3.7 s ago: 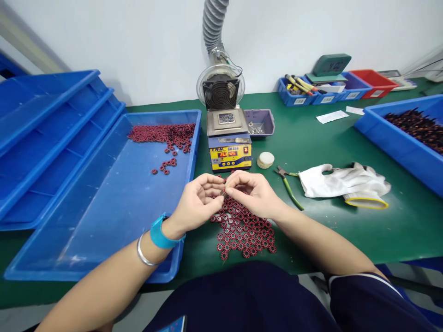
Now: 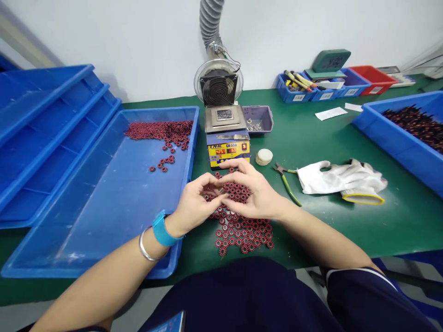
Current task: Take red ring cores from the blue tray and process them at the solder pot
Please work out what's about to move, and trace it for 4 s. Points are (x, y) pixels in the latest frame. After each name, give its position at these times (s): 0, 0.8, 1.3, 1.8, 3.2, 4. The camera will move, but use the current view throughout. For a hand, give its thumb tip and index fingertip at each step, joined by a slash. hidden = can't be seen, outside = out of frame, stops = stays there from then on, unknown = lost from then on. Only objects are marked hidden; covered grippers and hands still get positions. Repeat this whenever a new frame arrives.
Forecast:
red ring core: (221, 191) (225, 182) (214, 180) (213, 189) (222, 175) (219, 102)
left hand: (227, 196)/(221, 191) (228, 194)/(221, 188) (226, 185)/(213, 182) (231, 197)/(212, 193) (208, 182)/(203, 196) (228, 203)/(221, 203)
right hand: (225, 196)/(221, 189) (232, 182)/(233, 186) (222, 189)/(222, 185) (220, 199)/(221, 191) (226, 180)/(233, 173) (225, 102)/(223, 101)

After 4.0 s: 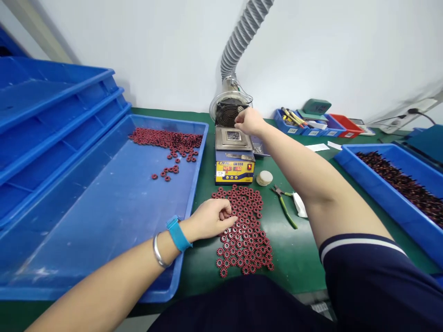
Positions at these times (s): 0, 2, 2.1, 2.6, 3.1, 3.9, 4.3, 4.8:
red ring core: (235, 126) (152, 175) (148, 185) (152, 183) (156, 180) stops
red ring core: hidden hidden hidden (264, 214) (240, 219) (247, 205) (248, 137) (222, 143)
left hand: (236, 220)/(228, 219) (155, 179)/(151, 177) (150, 187)/(146, 184) (179, 167)/(170, 163) (255, 232)/(227, 220) (220, 173)/(205, 200) (235, 191)/(218, 204) (218, 182)/(210, 173)
right hand: (237, 126)/(235, 124) (274, 214)/(274, 208) (272, 220)/(270, 213) (264, 217)/(264, 213) (241, 229)/(240, 219) (250, 210)/(246, 202) (245, 137)/(247, 136) (221, 146)/(223, 143)

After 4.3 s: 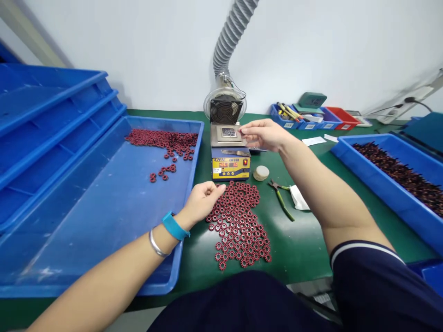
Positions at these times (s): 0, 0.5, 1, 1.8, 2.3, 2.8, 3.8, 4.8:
red ring core: (241, 132) (219, 140) (214, 174) (220, 172) (220, 179) (218, 182) (230, 123) (226, 123)
left hand: (229, 185)/(213, 199) (213, 178)/(205, 170) (209, 178)/(208, 183) (198, 177)/(204, 181) (207, 178)/(209, 184) (216, 188)/(217, 188) (223, 196)/(220, 195) (225, 198)/(221, 196)
right hand: (238, 133)/(240, 131) (214, 142)/(216, 140) (212, 174)/(211, 175) (221, 176)/(216, 173) (222, 183)/(215, 181) (221, 186)/(214, 183) (233, 125)/(232, 123) (227, 125)/(227, 123)

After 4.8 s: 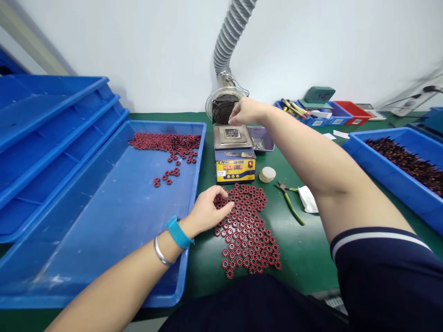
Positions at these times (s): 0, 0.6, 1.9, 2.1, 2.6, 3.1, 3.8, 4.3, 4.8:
red ring core: (230, 124) (234, 173) hidden (160, 187) stops
red ring core: hidden hidden (264, 204) (261, 206) (243, 222) (254, 198) (236, 126) (231, 130) (230, 124)
left hand: (231, 203)/(227, 201) (238, 200)/(228, 191) unknown
right hand: (231, 126)/(231, 124) (232, 178)/(233, 172) (264, 206)/(264, 203) (261, 210)/(262, 207) (243, 227)/(243, 224) (255, 201)/(251, 194) (238, 124)/(242, 126) (228, 127)/(232, 121) (229, 122)/(235, 121)

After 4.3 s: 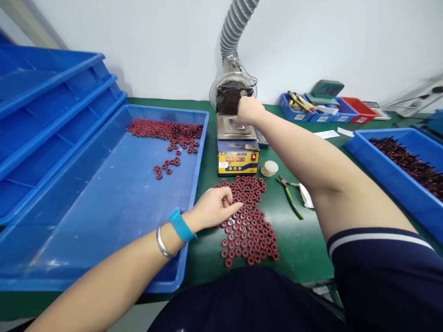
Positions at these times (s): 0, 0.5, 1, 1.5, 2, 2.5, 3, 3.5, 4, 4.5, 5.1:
red ring core: (235, 120) (235, 113) (239, 185) (244, 196) (168, 176) (169, 182) stops
red ring core: hidden hidden hidden hidden hidden (266, 189) (246, 204) (245, 207) (261, 168) (243, 114) (239, 120)
left hand: (241, 205)/(229, 208) (241, 205)/(230, 207) (250, 200)/(236, 190) (251, 201)/(237, 199) (173, 177)/(165, 176) (188, 173)/(174, 172) (257, 225)/(236, 211) (253, 217)/(236, 213) (229, 178)/(222, 194) (241, 203)/(230, 204) (240, 206)/(231, 205)
right hand: (232, 117)/(237, 111) (234, 111)/(240, 110) (242, 189)/(243, 182) (245, 205)/(245, 197) (271, 194)/(272, 190) (262, 191)/(265, 191) (246, 211)/(247, 205) (249, 210)/(245, 207) (255, 173)/(256, 168) (243, 113)/(247, 114) (237, 120)/(240, 111)

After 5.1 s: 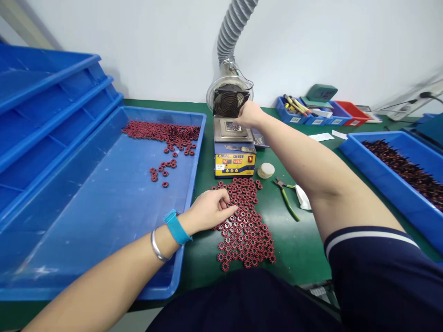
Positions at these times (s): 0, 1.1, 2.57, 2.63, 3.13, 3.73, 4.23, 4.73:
red ring core: (235, 123) (234, 191) (169, 196) stops
red ring core: hidden hidden (255, 139) (251, 130) (235, 118) (232, 121) (231, 117) (232, 181)
left hand: (237, 208)/(227, 208) (242, 195)/(231, 191) (238, 216)/(230, 209) (237, 214)/(229, 208) (236, 210)/(228, 207) (235, 212)/(228, 208) (236, 212)/(228, 208) (240, 197)/(229, 188)
right hand: (234, 122)/(236, 114) (232, 196)/(233, 193) (252, 143)/(252, 139) (247, 133)/(249, 131) (235, 118)/(238, 111) (234, 122)/(235, 118) (229, 119)/(232, 114) (232, 181)/(237, 174)

